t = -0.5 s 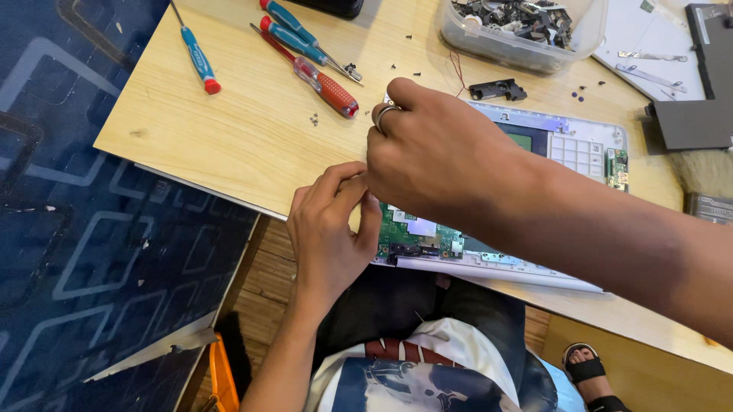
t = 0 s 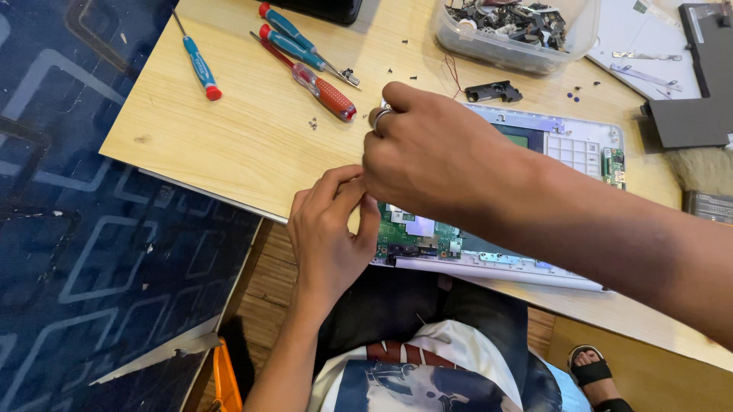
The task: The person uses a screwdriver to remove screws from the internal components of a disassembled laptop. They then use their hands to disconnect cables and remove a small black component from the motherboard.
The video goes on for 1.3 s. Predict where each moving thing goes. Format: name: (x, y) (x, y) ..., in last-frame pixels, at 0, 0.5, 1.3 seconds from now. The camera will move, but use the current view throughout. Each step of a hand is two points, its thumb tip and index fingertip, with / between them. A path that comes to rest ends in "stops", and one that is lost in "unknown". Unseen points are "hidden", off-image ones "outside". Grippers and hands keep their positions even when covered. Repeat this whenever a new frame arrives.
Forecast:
right hand: (382, 160)/(411, 183) (368, 154)/(387, 171) (366, 170)/(392, 185)

